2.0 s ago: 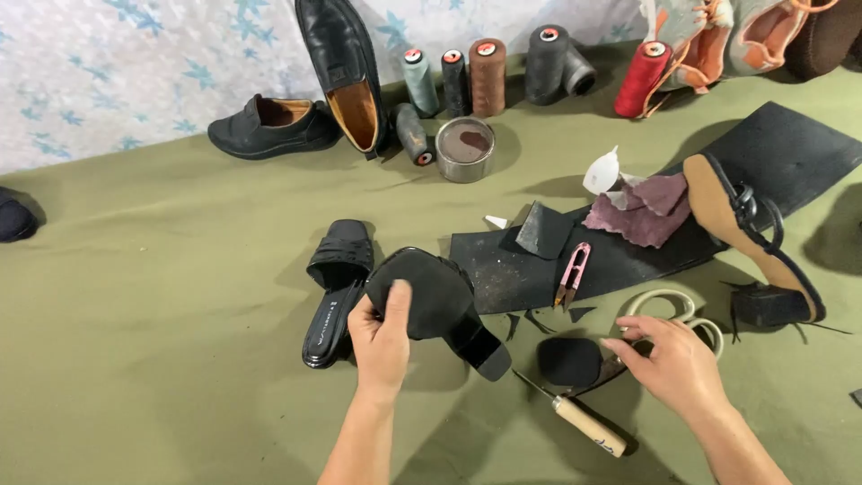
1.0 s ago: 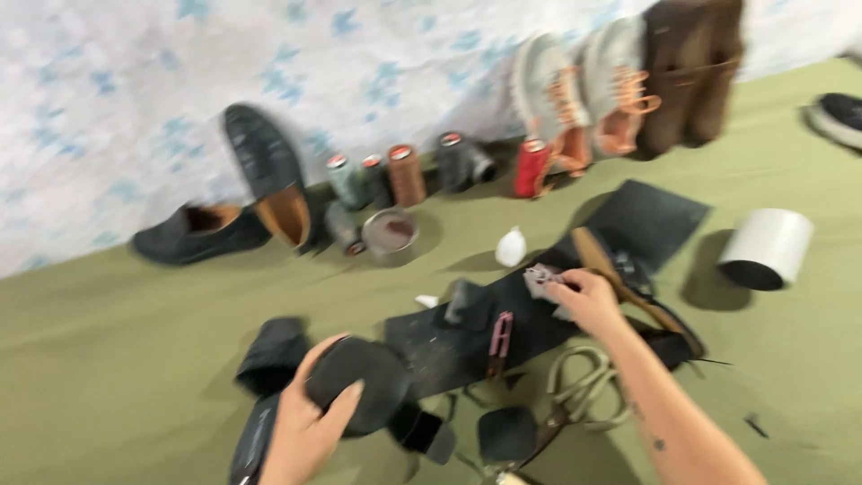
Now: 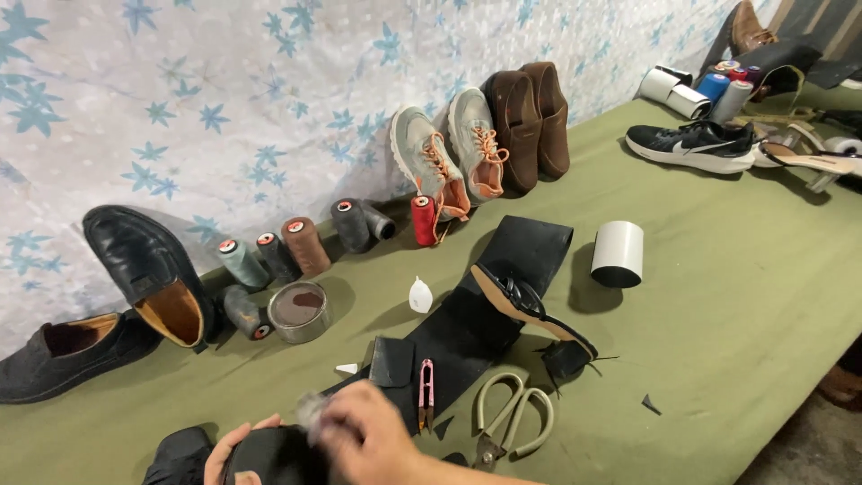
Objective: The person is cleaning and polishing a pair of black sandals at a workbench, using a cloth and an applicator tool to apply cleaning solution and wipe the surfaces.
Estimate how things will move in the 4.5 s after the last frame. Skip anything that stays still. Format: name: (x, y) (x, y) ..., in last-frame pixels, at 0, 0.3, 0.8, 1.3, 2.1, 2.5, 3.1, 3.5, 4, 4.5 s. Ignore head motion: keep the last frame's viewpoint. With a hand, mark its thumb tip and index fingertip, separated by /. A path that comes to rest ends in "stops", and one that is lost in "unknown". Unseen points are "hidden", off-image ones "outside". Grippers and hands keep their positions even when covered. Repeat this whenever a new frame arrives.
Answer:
black patent block-heel sandal: (276, 461) (295, 462) (293, 477) (293, 477) (301, 454) (298, 469) (279, 474) (282, 467) outside (287, 484)
purple and grey cloth: (315, 412) (333, 405) (366, 384) (314, 432) (339, 399) (355, 356) (318, 429) (308, 431) (298, 420) (289, 412)
left hand: (247, 468)/(250, 430) (243, 470)/(261, 422) (250, 468)/(269, 418) (269, 462)/(276, 417) (301, 459)/(278, 406) (304, 482)/(296, 415) (288, 468)/(285, 412) (284, 473)/(281, 410) outside/(289, 412) (289, 473)/(276, 422)
right hand: (326, 429)/(325, 421) (353, 402)/(344, 397) (373, 391)/(369, 383) (335, 444)/(329, 432) (363, 407)/(347, 399) (359, 350)/(364, 345) (335, 451)/(331, 430) (325, 451)/(328, 431) (308, 455)/(307, 436) outside/(301, 461)

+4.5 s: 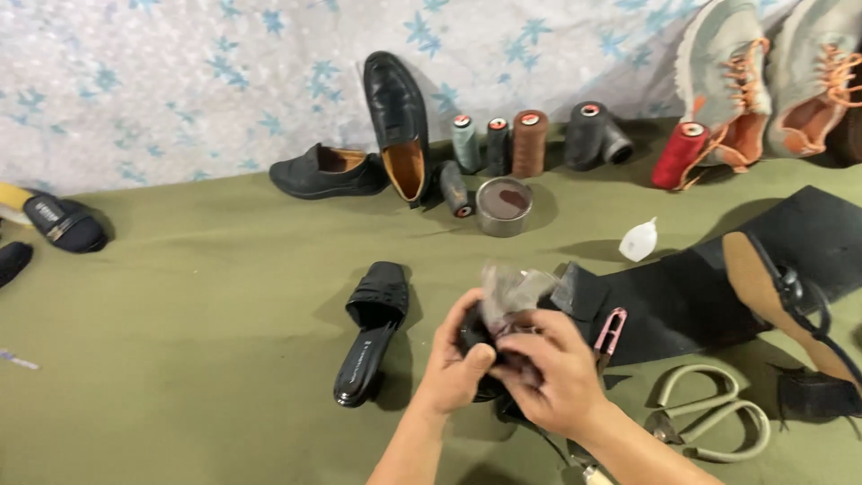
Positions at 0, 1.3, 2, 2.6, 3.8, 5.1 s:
black patent block-heel sandal: (482, 353) (520, 396) (528, 413) (529, 405) (521, 401) (534, 436)
purple and grey cloth: (512, 296) (569, 335) (510, 331) (549, 352) (557, 369) (491, 320)
left hand: (491, 346)/(484, 298) (462, 320)/(461, 306) (475, 334)/(477, 318) (497, 341)/(480, 323) (487, 369)/(459, 343) (475, 353)/(483, 346)
right hand: (497, 364)/(500, 341) (591, 316)/(584, 306) (503, 367)/(499, 342) (531, 370)/(544, 349) (548, 403)/(544, 379) (489, 350)/(480, 335)

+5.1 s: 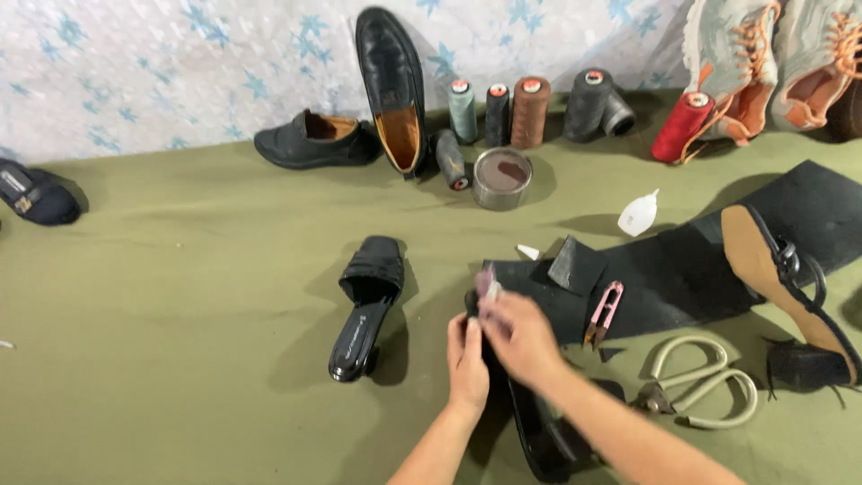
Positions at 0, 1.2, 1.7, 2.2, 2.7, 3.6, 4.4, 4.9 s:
black patent block-heel sandal: (528, 404) (528, 369) (530, 403) (524, 368) (532, 390) (529, 375) (534, 375) (536, 405)
purple and grey cloth: (488, 291) (517, 270) (492, 318) (525, 278) (497, 295) (508, 286) (531, 280) (508, 307)
left hand: (471, 325)/(478, 318) (481, 333)/(475, 305) (484, 333)/(480, 309) (483, 335)/(478, 308) (487, 334)/(479, 308) (490, 332)/(479, 304) (487, 334)/(480, 306) (452, 326)/(473, 307)
right hand: (485, 321)/(476, 307) (530, 302)/(517, 288) (517, 365)/(494, 357) (541, 316)/(524, 303) (529, 331)/(505, 316) (529, 321)/(510, 314) (553, 305)/(539, 293) (507, 354)/(486, 340)

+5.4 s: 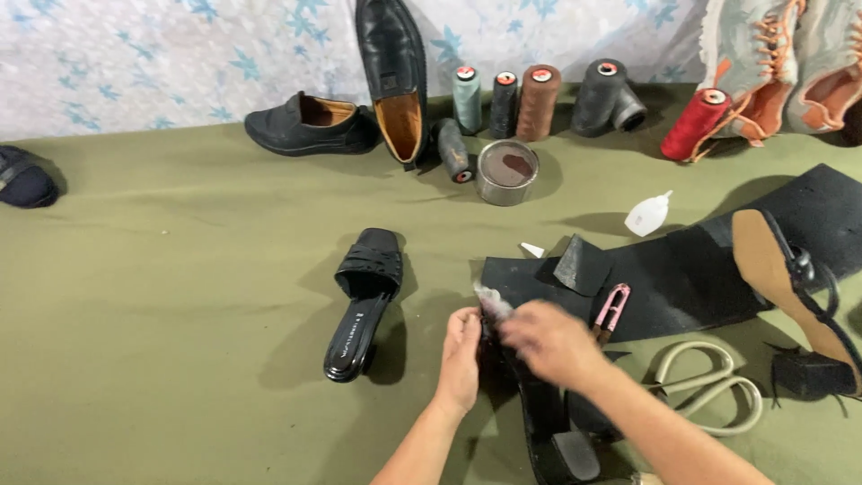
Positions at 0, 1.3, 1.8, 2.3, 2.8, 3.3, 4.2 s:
black patent block-heel sandal: (539, 397) (491, 350) (510, 353) (549, 333) (522, 318) (545, 310) (579, 298)
purple and grey cloth: (494, 303) (573, 330) (608, 320) (637, 332) stops
left hand: (472, 318)/(482, 314) (477, 328)/(451, 296) (511, 310)/(511, 272) (528, 310)/(484, 267) (501, 306)/(508, 309) (530, 307)/(513, 281) (567, 343)/(540, 296)
right hand: (519, 341)/(503, 334) (564, 322)/(567, 306) (600, 335)/(614, 301) (563, 347)/(558, 343) (585, 335)/(574, 330) (561, 343)/(547, 328) (600, 321)/(572, 319)

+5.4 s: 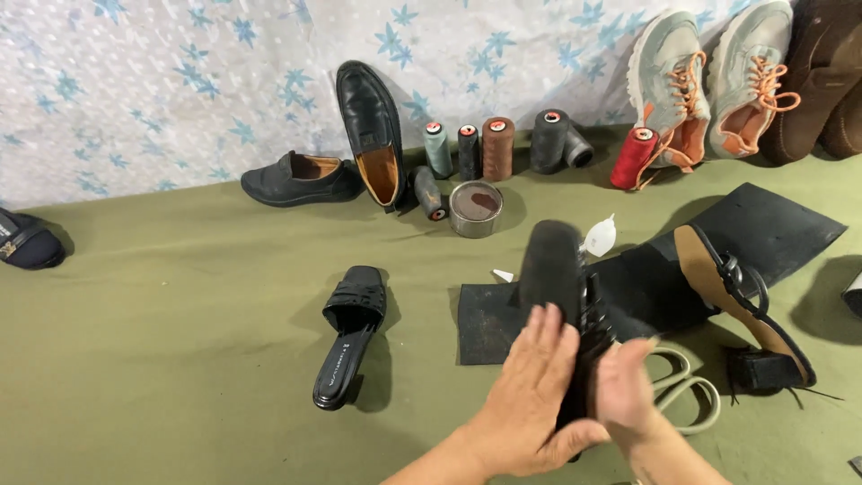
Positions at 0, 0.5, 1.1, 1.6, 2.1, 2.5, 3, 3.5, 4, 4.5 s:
black patent block-heel sandal: (566, 310) (560, 357) (585, 345) (594, 345) (557, 352) (579, 351) (575, 359) (547, 376) (483, 389) (460, 346)
purple and grey cloth: (602, 345) (602, 345) (602, 345) (602, 345) (602, 345) (602, 345) (602, 345) (602, 345) (602, 345) (578, 349)
left hand: (597, 436)/(568, 331) (569, 389)/(523, 284) (533, 380)/(503, 274) (487, 325)/(445, 261) (536, 411)/(485, 303) (469, 319)/(476, 305) (495, 325)/(498, 327) (501, 349)/(512, 312) (468, 373)/(463, 347) (446, 345)/(436, 327)
right hand: (648, 333)/(555, 309) (666, 378)/(556, 334) (695, 393)/(564, 309) (690, 439)/(560, 307) (656, 398)/(529, 332) (714, 371)/(652, 403) (696, 332)/(572, 308) (604, 333)/(543, 336) (533, 360)/(529, 347) (585, 345)/(594, 340)

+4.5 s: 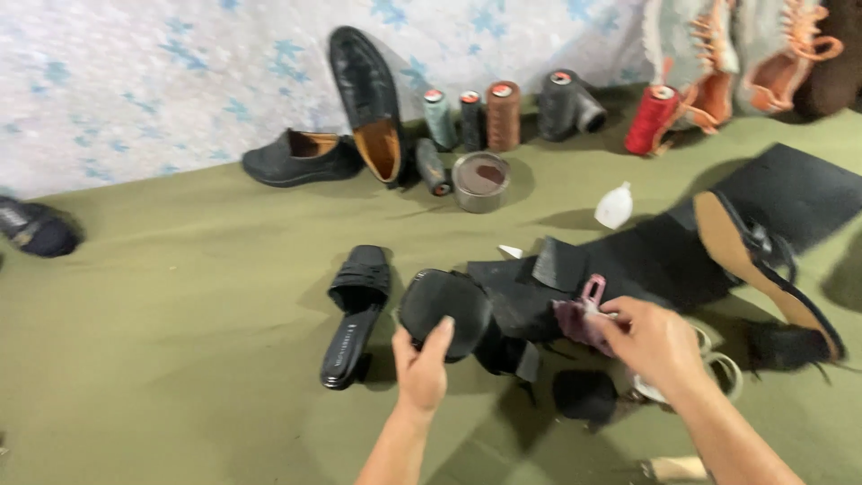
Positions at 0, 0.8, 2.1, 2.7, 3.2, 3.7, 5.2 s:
purple and grey cloth: (585, 323) (576, 324) (611, 345) stops
pink thread snips: (593, 290) (581, 288) (528, 349) (542, 361) (534, 357) (530, 345) (535, 335)
left hand: (446, 323)/(436, 305) (431, 312)/(445, 296) (448, 355)/(459, 329) (448, 352)/(447, 327) (450, 350)/(452, 325) (451, 346)/(455, 323) (456, 347)/(462, 322)
right hand: (592, 319)/(602, 314) (568, 304)/(585, 279) (511, 343)/(500, 329) (518, 359)/(500, 350) (509, 353)/(495, 344) (505, 335)/(493, 331) (500, 327)/(499, 337)

